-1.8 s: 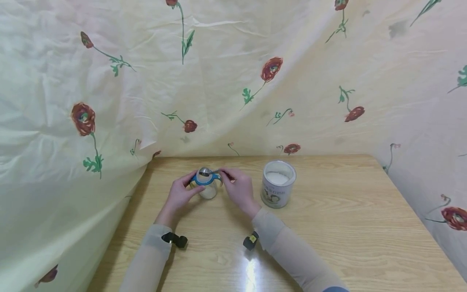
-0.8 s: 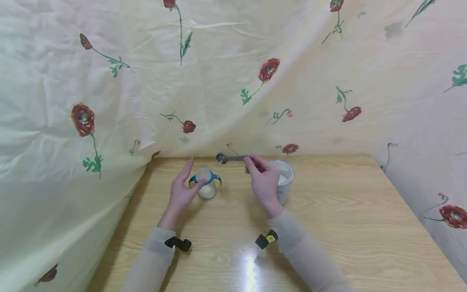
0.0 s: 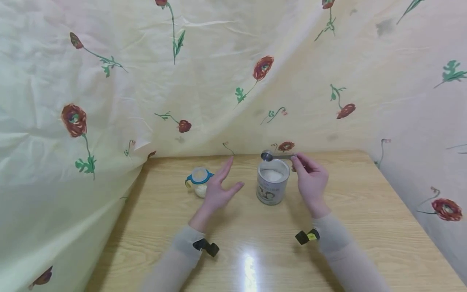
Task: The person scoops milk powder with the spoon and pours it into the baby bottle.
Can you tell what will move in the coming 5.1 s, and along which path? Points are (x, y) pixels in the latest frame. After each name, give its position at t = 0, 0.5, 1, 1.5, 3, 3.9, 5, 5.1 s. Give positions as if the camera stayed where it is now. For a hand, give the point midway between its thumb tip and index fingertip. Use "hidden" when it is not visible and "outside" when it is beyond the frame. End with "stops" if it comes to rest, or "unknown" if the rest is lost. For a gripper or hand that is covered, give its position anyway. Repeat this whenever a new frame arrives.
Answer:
metal measuring spoon: (279, 157) (284, 168) (279, 169) (275, 173) (282, 170) (287, 166) stops
left hand: (245, 171) (267, 173) (274, 172) stops
right hand: (302, 155) (299, 168) (290, 172) (285, 173) (304, 166) (310, 163) stops

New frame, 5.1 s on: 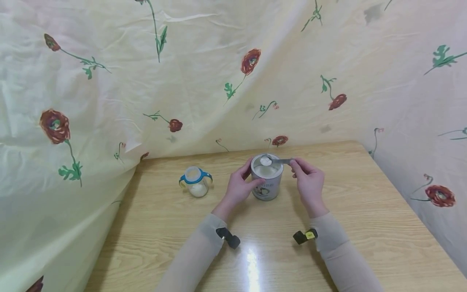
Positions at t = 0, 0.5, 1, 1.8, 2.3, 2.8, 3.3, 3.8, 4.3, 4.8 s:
metal measuring spoon: (277, 161) (277, 161) (277, 161) (278, 165) (276, 165) (275, 163) (270, 158) (245, 151) (216, 159) (205, 161)
left hand: (266, 167) (266, 167) (267, 166) (267, 167) (265, 167) (255, 168) (230, 171) (202, 171) (190, 172) (194, 173)
right hand: (300, 159) (299, 159) (299, 160) (300, 159) (298, 159) (297, 161) (293, 157) (269, 151) (239, 157) (226, 158)

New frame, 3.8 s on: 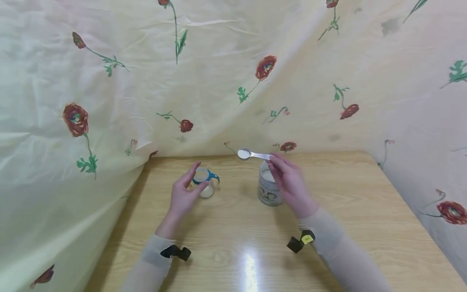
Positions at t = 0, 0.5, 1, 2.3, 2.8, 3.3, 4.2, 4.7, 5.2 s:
metal measuring spoon: (255, 155) (226, 161) (215, 162) (210, 169) (209, 172) (209, 173) (209, 173) (211, 171) (215, 165)
left hand: (211, 172) (199, 172) (202, 174) (207, 175) (208, 176) (209, 176) stops
right hand: (279, 156) (249, 160) (235, 161) (226, 165) (221, 171) (220, 176) (222, 171) (222, 170) (232, 163)

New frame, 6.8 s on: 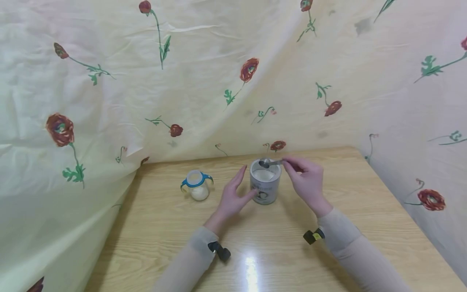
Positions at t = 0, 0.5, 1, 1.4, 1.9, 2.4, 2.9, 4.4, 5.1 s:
metal measuring spoon: (274, 163) (273, 168) (267, 169) (264, 171) (263, 173) (268, 172) (274, 171) (275, 168) (276, 166)
right hand: (291, 161) (283, 170) (275, 171) (272, 172) (269, 172) (277, 168) (294, 164) stops

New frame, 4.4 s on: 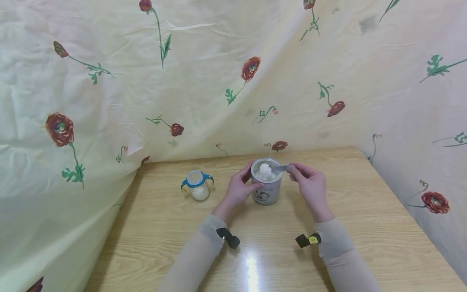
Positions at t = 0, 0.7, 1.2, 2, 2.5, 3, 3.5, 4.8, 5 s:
metal measuring spoon: (277, 169) (278, 166) (277, 168) (277, 167) (277, 166) (276, 167) (270, 161) (213, 163) (209, 164)
left hand: (267, 171) (266, 171) (267, 171) (267, 172) (267, 171) (265, 172) (252, 171) (194, 177) (195, 178)
right hand: (299, 165) (299, 164) (298, 165) (299, 165) (298, 165) (296, 165) (290, 161) (235, 161) (230, 163)

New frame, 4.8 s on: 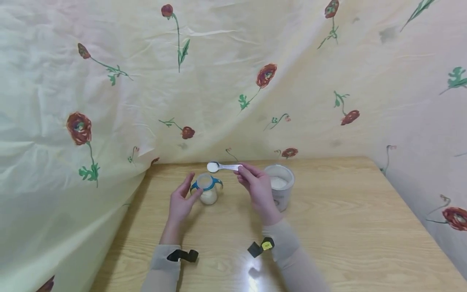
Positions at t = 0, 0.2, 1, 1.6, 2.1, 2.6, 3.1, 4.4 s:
metal measuring spoon: (225, 167) (220, 168) (216, 175) (215, 176) (213, 179) stops
right hand: (247, 166) (241, 168) (234, 173) (232, 174) (229, 176) (226, 181) (224, 183) (223, 185)

